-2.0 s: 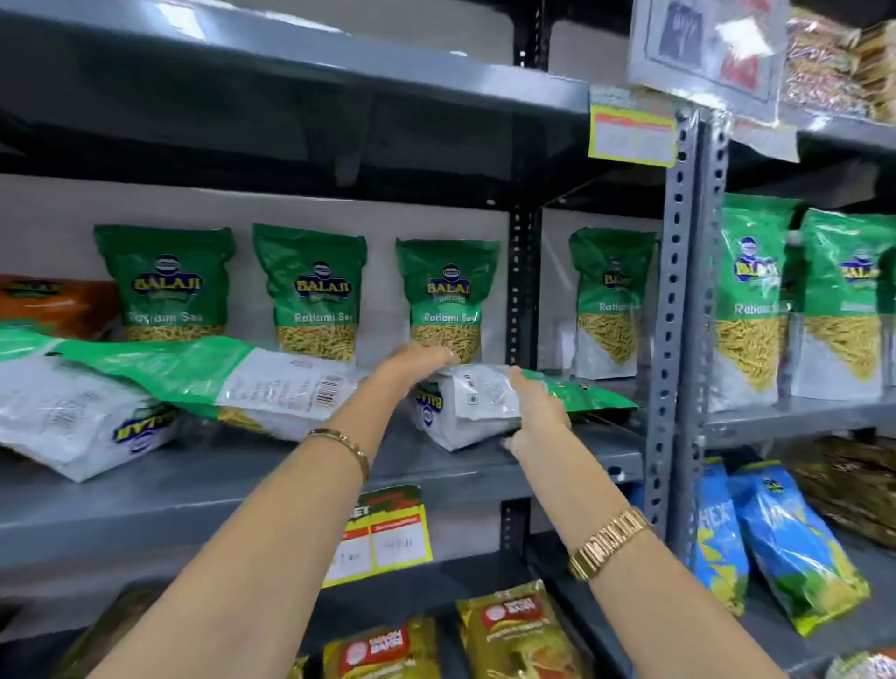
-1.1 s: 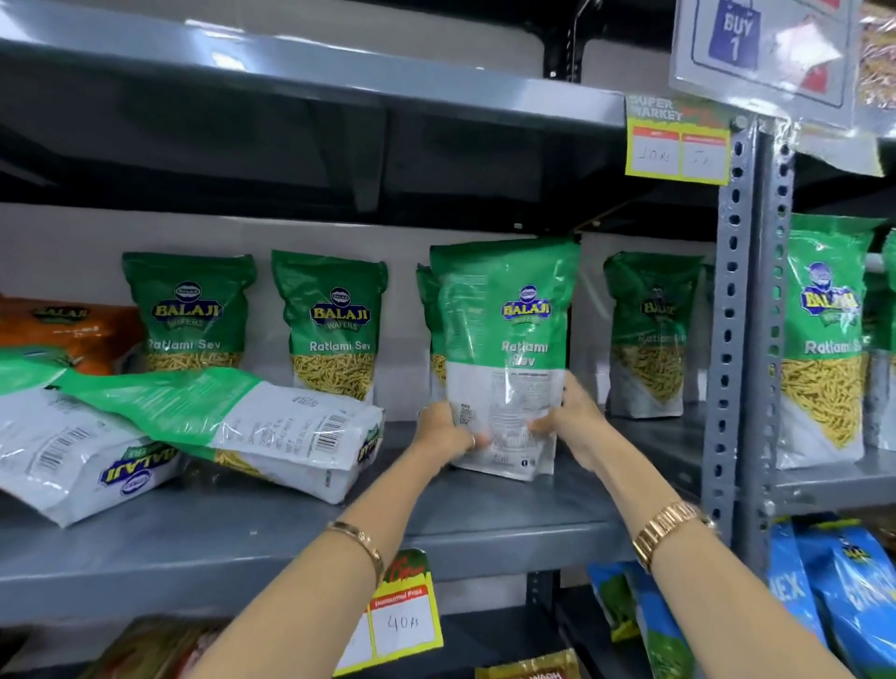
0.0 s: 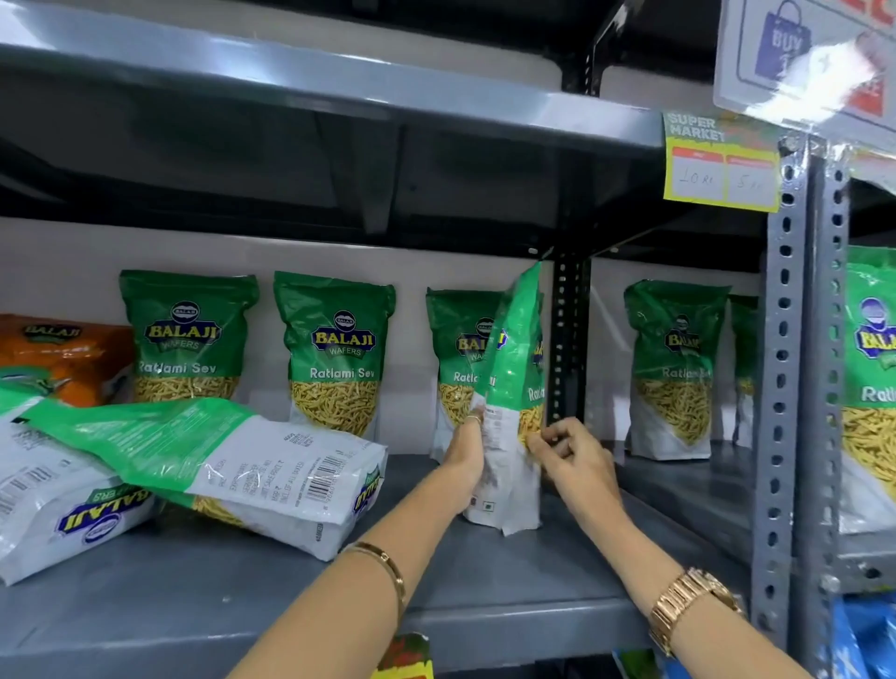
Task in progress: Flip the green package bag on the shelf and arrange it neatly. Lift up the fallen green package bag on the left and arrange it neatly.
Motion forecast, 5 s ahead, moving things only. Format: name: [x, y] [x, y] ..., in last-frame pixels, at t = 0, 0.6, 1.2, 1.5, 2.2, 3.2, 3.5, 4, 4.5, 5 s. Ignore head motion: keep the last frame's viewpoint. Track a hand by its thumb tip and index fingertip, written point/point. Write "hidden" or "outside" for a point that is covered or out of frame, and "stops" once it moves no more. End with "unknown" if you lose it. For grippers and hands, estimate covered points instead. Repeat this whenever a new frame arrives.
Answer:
green and white Balaji Ratlami Sev bag: [511, 398] [504, 387] [513, 384] [515, 384] [546, 392] [552, 396] stops
green and white Balaji Ratlami Sev bag: [224, 462] [224, 462] [224, 462] [224, 462] [224, 462] [224, 462] [224, 462] [246, 465] [274, 412] [307, 388]
left hand: [482, 404]/[520, 435] [501, 423]/[466, 447] [472, 426]/[445, 444] [491, 440]/[441, 449] [535, 474]/[464, 465] [471, 492]/[445, 414] [311, 459]/[259, 393] [275, 464]/[215, 493] [276, 466]/[258, 404] [245, 471]/[277, 391]
right hand: [528, 435]/[542, 447] [542, 420]/[517, 438] [533, 429]/[548, 439] [529, 437]/[530, 446] [588, 411]/[627, 395] [562, 247]/[529, 226] [428, 310]/[415, 300] [313, 420]/[320, 452] [329, 428]/[330, 451] [310, 461]/[359, 452]

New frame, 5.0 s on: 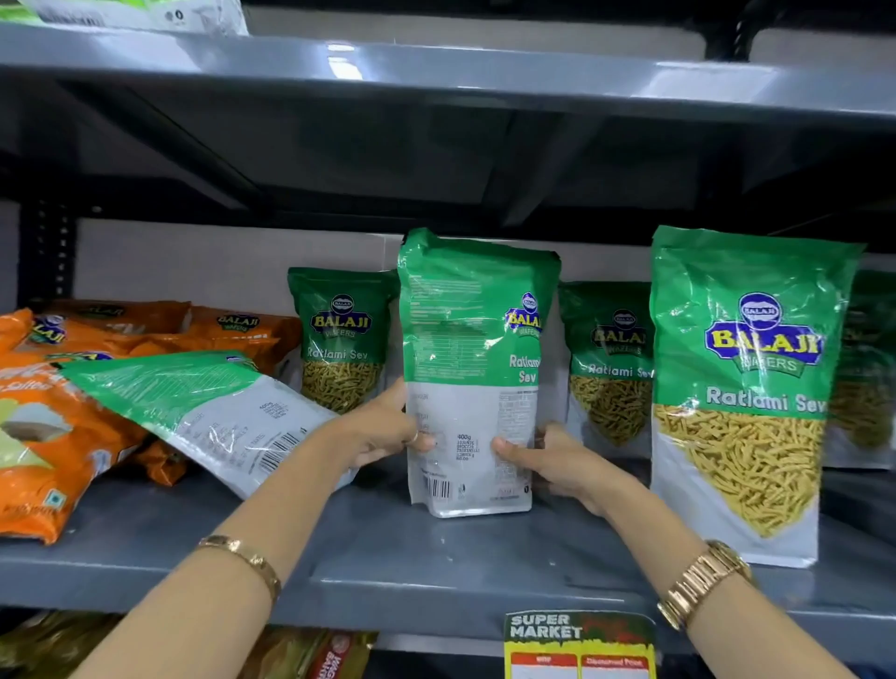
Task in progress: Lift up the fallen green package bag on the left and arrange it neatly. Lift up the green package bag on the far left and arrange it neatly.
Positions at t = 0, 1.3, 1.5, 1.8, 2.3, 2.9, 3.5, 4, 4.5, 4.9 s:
green and white Balaji Ratlami Sev bag: [473, 375] [484, 377] [495, 375] [494, 372] [506, 379] [510, 384] [512, 385] [513, 385] stops
green and white Balaji Ratlami Sev bag: [217, 416] [217, 416] [217, 416] [217, 416] [217, 416] [217, 416] [217, 416] [217, 416] [235, 429] [233, 427]
left hand: [428, 448]/[447, 378] [467, 383]/[474, 411] [491, 426]/[445, 418] [490, 441]/[439, 425] [500, 462]/[448, 428] [512, 515]/[453, 427] [500, 518]/[455, 428] [503, 473]/[443, 399] [253, 429]/[154, 413] [258, 428]/[246, 428]
right hand: [486, 443]/[515, 438] [503, 441]/[505, 403] [542, 440]/[520, 414] [524, 440]/[520, 425] [519, 462]/[539, 422] [538, 240]/[556, 175] [522, 224]/[523, 210] [541, 239]/[511, 213] [334, 353]/[339, 328] [294, 406]/[308, 430]

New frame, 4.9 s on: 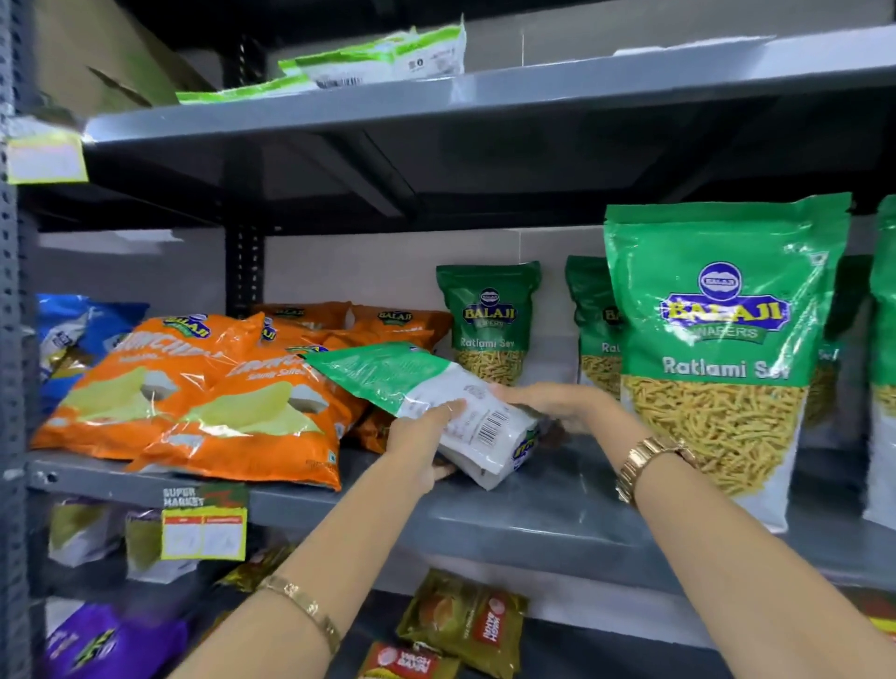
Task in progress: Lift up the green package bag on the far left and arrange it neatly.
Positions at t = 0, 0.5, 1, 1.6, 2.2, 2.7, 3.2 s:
green and white Balaji Ratlami Sev bag: [434, 406] [453, 351] [450, 354] [465, 353] [465, 352] [459, 356] [457, 356]
left hand: [466, 406]/[446, 407] [444, 417]/[440, 377] [410, 365]/[442, 375] [437, 364]/[435, 361] [466, 410]/[421, 384] [445, 422]/[408, 385] [448, 427]/[409, 386]
right hand: [487, 388]/[491, 410] [474, 418]/[483, 429] [473, 384]/[477, 381] [452, 392]/[480, 376] [474, 399]/[486, 393] [468, 408]/[481, 406] [530, 233]/[524, 250]

